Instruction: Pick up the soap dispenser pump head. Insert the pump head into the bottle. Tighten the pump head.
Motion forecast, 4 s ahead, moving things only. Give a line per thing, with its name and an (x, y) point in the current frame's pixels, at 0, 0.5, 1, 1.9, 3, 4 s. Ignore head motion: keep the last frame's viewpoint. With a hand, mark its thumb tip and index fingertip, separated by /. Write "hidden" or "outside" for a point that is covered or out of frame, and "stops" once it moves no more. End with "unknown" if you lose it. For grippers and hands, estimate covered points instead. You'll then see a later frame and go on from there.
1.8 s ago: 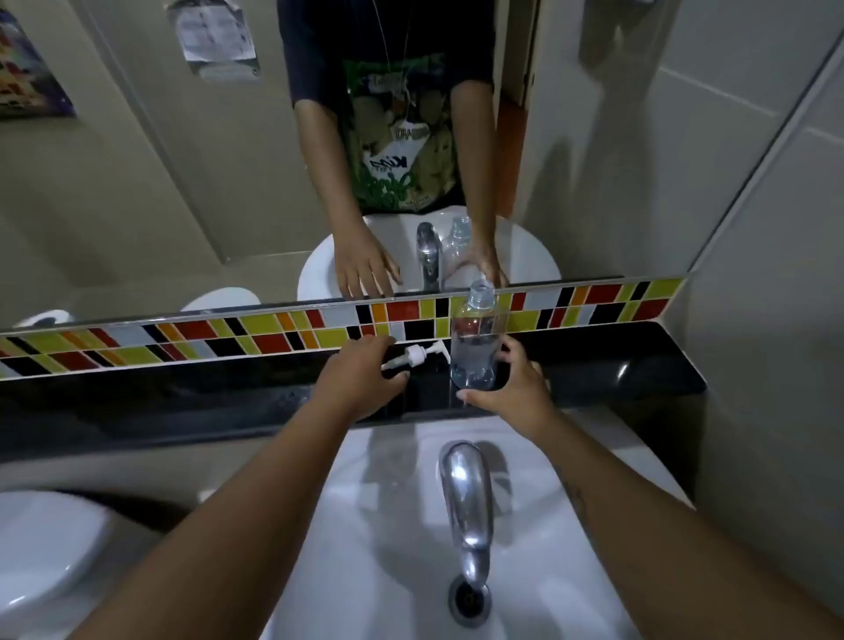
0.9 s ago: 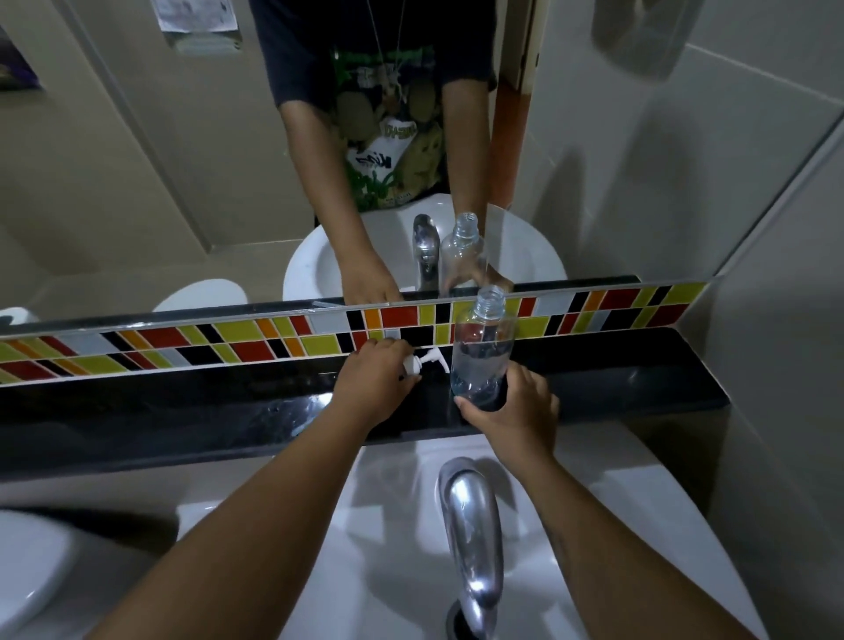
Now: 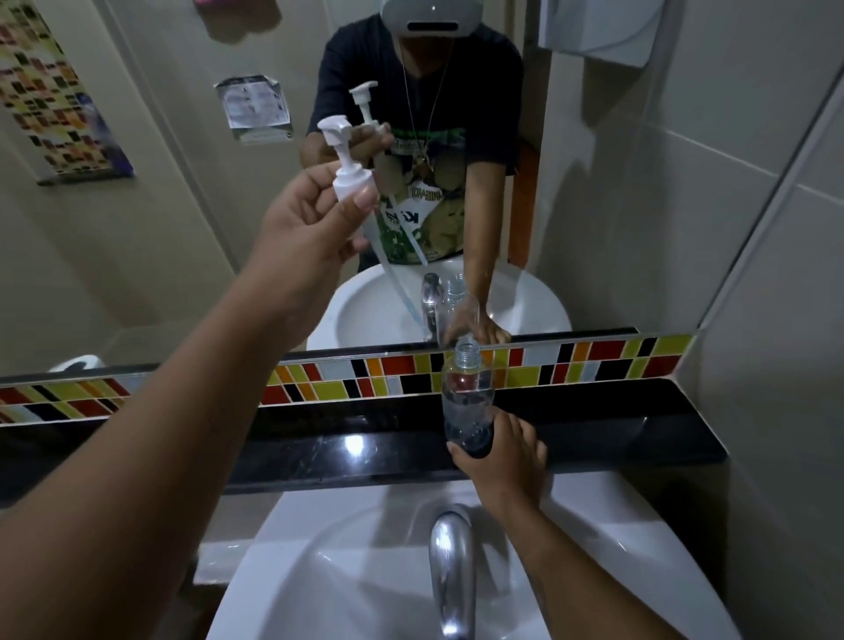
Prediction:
white soap pump head with tube: (352, 182) (396, 205) (457, 293) (468, 341) (467, 342) (459, 345)
left hand: (370, 199)/(370, 179) (407, 215)/(410, 197) (465, 306)/(458, 287) (483, 358)/(471, 335) (487, 447)/(460, 384) (479, 443)/(458, 398)
right hand: (451, 442)/(486, 414) (450, 443)/(484, 415) (451, 446)/(486, 417) (451, 444)/(488, 416) (493, 379)/(503, 337) (457, 346)/(442, 326)

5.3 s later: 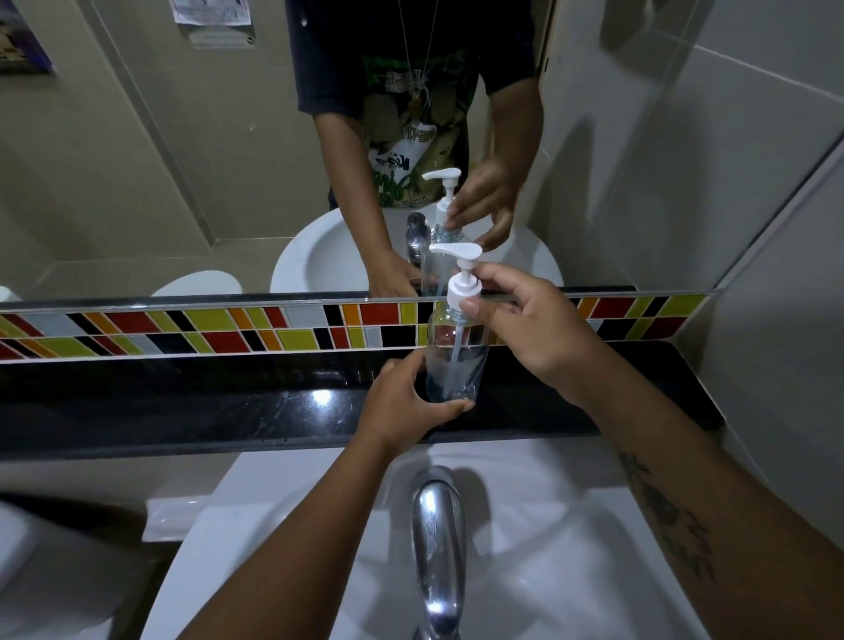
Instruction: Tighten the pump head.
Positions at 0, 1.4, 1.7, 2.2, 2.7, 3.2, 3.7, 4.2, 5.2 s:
right hand: (461, 300)/(454, 264) (426, 301)/(469, 273) (458, 298)/(451, 268) (457, 302)/(451, 267) (458, 300)/(451, 268) (457, 298)/(454, 263) (451, 303)/(445, 264) (444, 299)/(446, 266) (445, 302)/(449, 273)

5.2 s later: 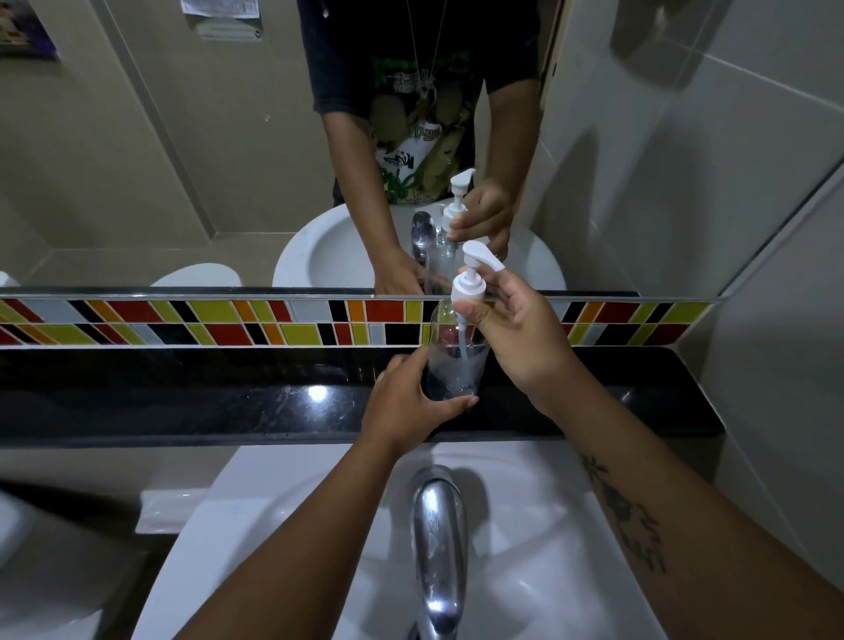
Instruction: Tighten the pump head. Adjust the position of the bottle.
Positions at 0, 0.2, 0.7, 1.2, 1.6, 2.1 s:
white soap pump head with tube: (468, 288) (470, 291) (467, 292) (464, 291) (464, 285) (444, 288)
clear plastic soap bottle: (458, 352) (458, 353) (457, 356) (455, 353) (455, 351) (438, 348)
left hand: (474, 398)/(446, 353) (474, 405)/(449, 349) (445, 417)/(422, 342) (478, 267)/(481, 210) (457, 256)/(479, 248) (430, 265)/(451, 222)
right hand: (454, 300)/(459, 271) (450, 331)/(467, 261) (455, 411)/(472, 343) (439, 401)/(466, 360) (437, 399)/(462, 354) (425, 394)/(448, 354)

